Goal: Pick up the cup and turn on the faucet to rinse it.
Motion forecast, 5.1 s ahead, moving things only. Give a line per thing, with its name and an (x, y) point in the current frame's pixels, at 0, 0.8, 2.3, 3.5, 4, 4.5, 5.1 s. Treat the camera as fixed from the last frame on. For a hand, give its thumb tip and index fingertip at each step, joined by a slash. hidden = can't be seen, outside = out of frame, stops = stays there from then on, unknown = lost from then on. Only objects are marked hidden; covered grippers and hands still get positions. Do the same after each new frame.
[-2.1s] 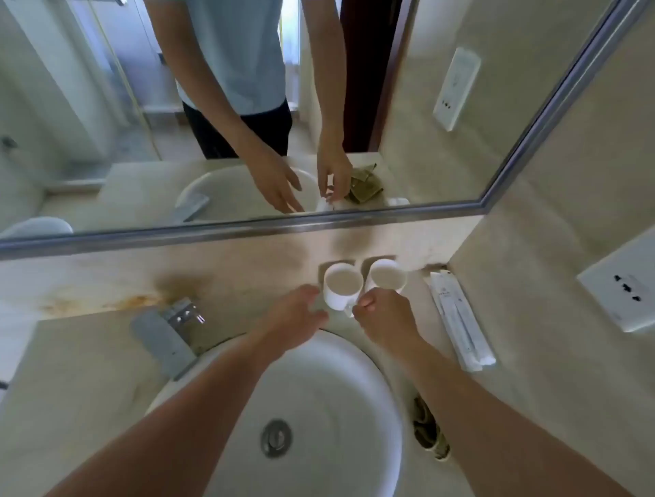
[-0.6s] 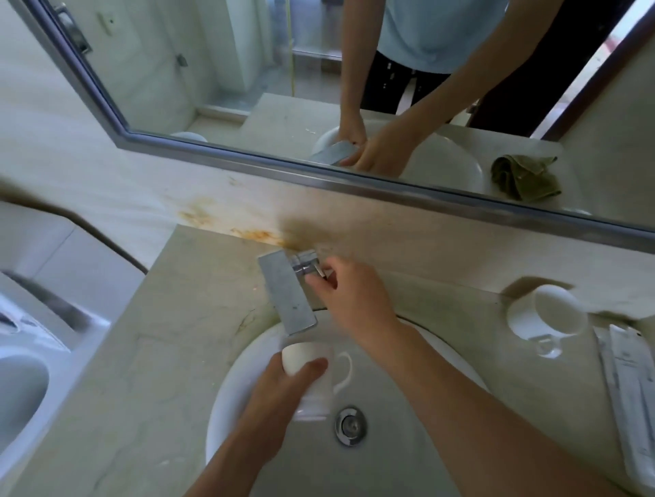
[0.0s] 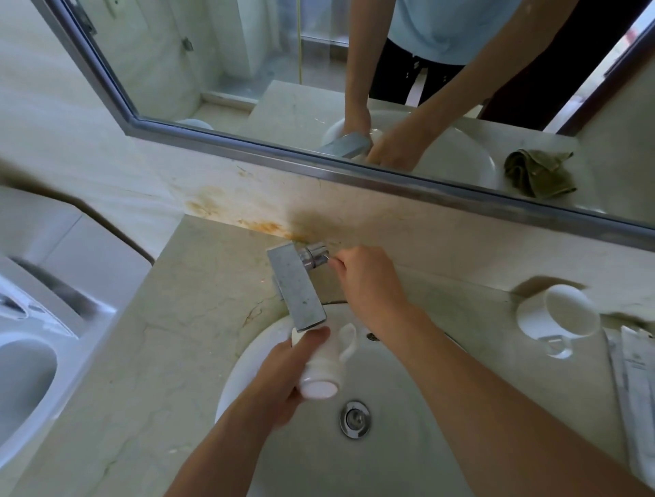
white ceramic mug: (320, 364) (324, 351) (336, 365) (346, 337) (352, 357) (359, 404) (326, 343)
left hand: (329, 330)/(330, 340) (324, 336)/(313, 323) (360, 382)/(331, 398) (377, 337)/(345, 357) (373, 338)/(351, 373) (356, 353)/(360, 380) (304, 326)/(326, 320)
right hand: (333, 256)/(343, 278) (303, 388)/(304, 359) (314, 401)/(340, 346) (315, 376)/(352, 301) (325, 385)/(358, 300) (364, 395)/(373, 357) (326, 323)/(327, 327)

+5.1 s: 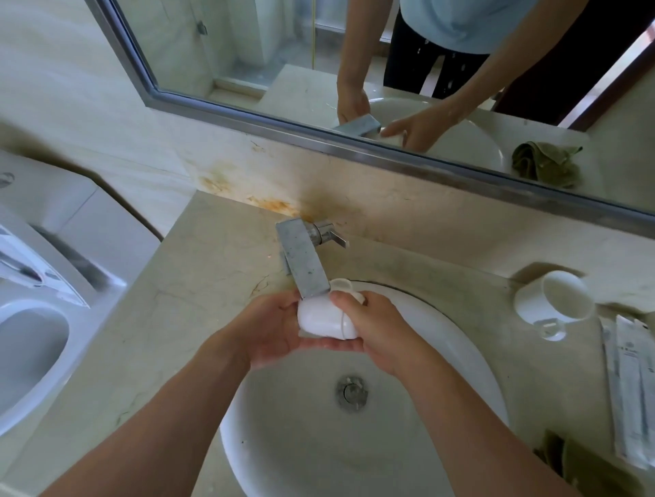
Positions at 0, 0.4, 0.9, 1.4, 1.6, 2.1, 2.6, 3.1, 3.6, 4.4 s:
white ceramic mug: (329, 315) (335, 334) (339, 354) (335, 343) (322, 316) (340, 329) (362, 313) (380, 318) (342, 333) (318, 321)
left hand: (308, 297)/(330, 294) (325, 305)/(338, 315) (344, 319)/(363, 340) (350, 331)/(333, 340) (344, 313)/(324, 319) (363, 344)/(332, 358) (398, 314)/(363, 334) (407, 314)/(385, 352) (317, 316)/(332, 316) (305, 305)/(321, 311)
right hand: (329, 294)/(330, 300) (338, 333)/(341, 320) (343, 373)/(350, 342) (329, 389)/(327, 308) (318, 351)/(318, 299) (323, 362)/(338, 316) (341, 339)/(368, 299) (367, 350)/(391, 305) (317, 332)/(331, 336) (307, 338)/(323, 304)

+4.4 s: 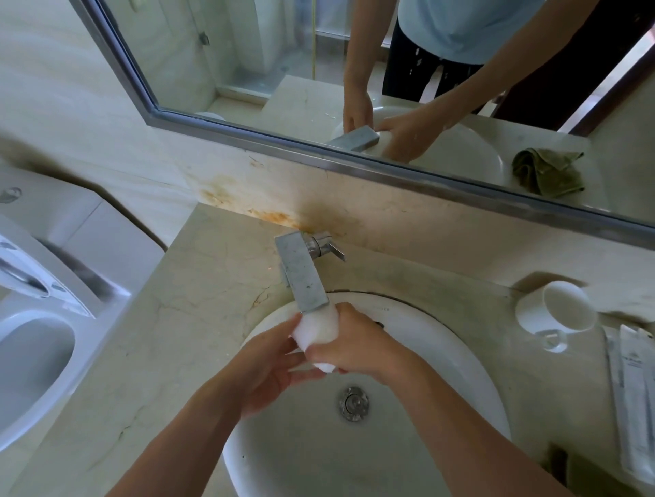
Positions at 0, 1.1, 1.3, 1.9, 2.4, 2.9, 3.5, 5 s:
white ceramic mug: (317, 334) (335, 339) (359, 323) (331, 359) (324, 336) (321, 353) (348, 338) (404, 397)
left hand: (304, 319)/(321, 324) (302, 373)/(318, 324) (292, 354)/(321, 325) (301, 349)/(316, 341) (291, 333)/(305, 322) (290, 344)/(306, 330) (274, 341)/(290, 337) (397, 372)/(394, 373)
right hand: (307, 353)/(323, 317) (314, 372)/(349, 320) (333, 359)/(366, 306) (329, 332)/(314, 358) (320, 307)/(307, 339) (311, 388)/(324, 331) (322, 362)/(362, 321) (396, 389)/(393, 377)

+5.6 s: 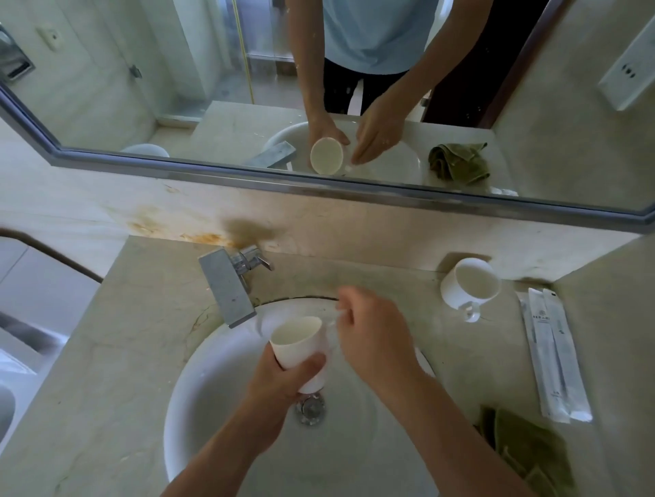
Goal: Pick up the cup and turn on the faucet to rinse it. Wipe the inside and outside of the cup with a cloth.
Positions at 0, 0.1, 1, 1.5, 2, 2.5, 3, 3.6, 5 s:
white ceramic mug: (301, 351) (296, 353) (405, 351) (461, 408) (423, 380) (386, 356) (378, 359) (371, 324) (351, 343)
olive green cloth: (527, 451) (527, 451) (527, 451) (508, 464) (469, 391) (421, 355) (427, 424) (394, 395) (373, 337)
left hand: (327, 358)/(313, 335) (324, 355)/(311, 335) (433, 370)/(406, 328) (494, 417)/(471, 385) (457, 388)/(440, 363) (404, 398)/(396, 331) (385, 358)/(382, 320) (363, 292)/(368, 300) (355, 301)/(371, 326)
right hand: (349, 310)/(341, 307) (306, 291)/(304, 252) (448, 349)/(435, 318) outside/(523, 457) (463, 370)/(452, 378) (427, 392)/(408, 364) (403, 393)/(408, 392) (381, 359)/(366, 339) (373, 362)/(351, 347)

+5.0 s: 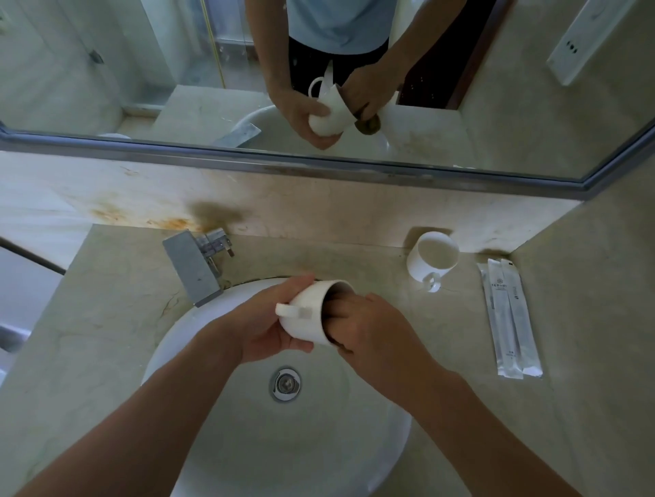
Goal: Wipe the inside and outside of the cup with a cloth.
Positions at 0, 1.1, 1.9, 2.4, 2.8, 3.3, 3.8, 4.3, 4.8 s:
white ceramic mug: (314, 313) hidden (314, 274) (322, 266) (312, 277) (308, 301) (314, 294) (325, 289) (341, 286)
olive green cloth: (334, 305) (305, 324) (319, 309) (319, 309) (325, 313) (335, 269) (353, 272) (359, 275) (369, 279)
left hand: (315, 272)/(333, 297) (308, 292)/(327, 310) (329, 299)/(327, 281) (319, 280)/(327, 263) (307, 262)/(324, 274) (309, 260)/(310, 265) (287, 262)/(312, 259) (302, 258)/(318, 249) (327, 257)/(318, 251)
right hand: (334, 329)/(314, 316) (312, 320)/(335, 283) (332, 299)/(339, 291) (333, 299)/(341, 293) (343, 306)/(345, 281) (351, 265)/(359, 249) (367, 268)/(351, 249) (375, 259)/(352, 243) (385, 261)/(361, 241)

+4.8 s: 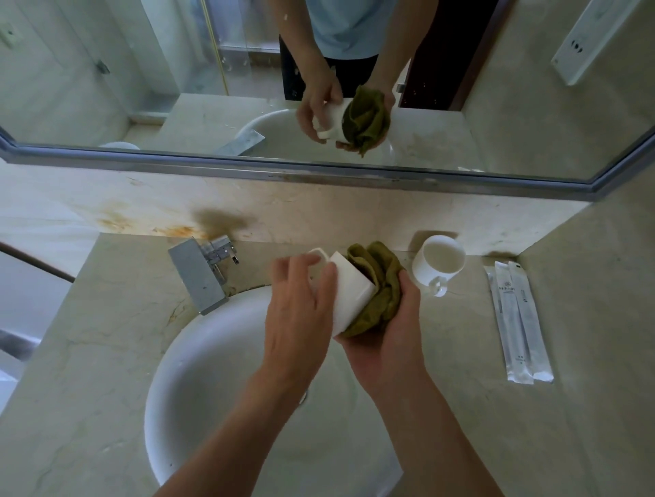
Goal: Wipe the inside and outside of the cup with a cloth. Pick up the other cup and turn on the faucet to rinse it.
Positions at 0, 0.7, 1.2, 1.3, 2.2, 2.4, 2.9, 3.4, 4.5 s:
white ceramic mug: (346, 293) (336, 300) (370, 313) (380, 324) (414, 295) (413, 292) (398, 263) (399, 255) (397, 253)
olive green cloth: (375, 287) (373, 271) (427, 310) (444, 322) (479, 361) stops
left hand: (331, 264)/(323, 258) (340, 275)/(348, 269) (353, 294)/(371, 293) (362, 304)/(384, 301) (402, 272)/(405, 271) (386, 270)/(399, 269) (380, 282)/(386, 254) (380, 262)/(381, 241) (369, 271)/(389, 258)
right hand: (390, 267)/(365, 247) (393, 259)/(373, 247) (433, 309)/(421, 320) (454, 321)/(445, 325) (456, 292)/(449, 272) (448, 292)/(441, 283) (402, 286)/(405, 295) (388, 288)/(393, 290) (446, 283)/(440, 296)

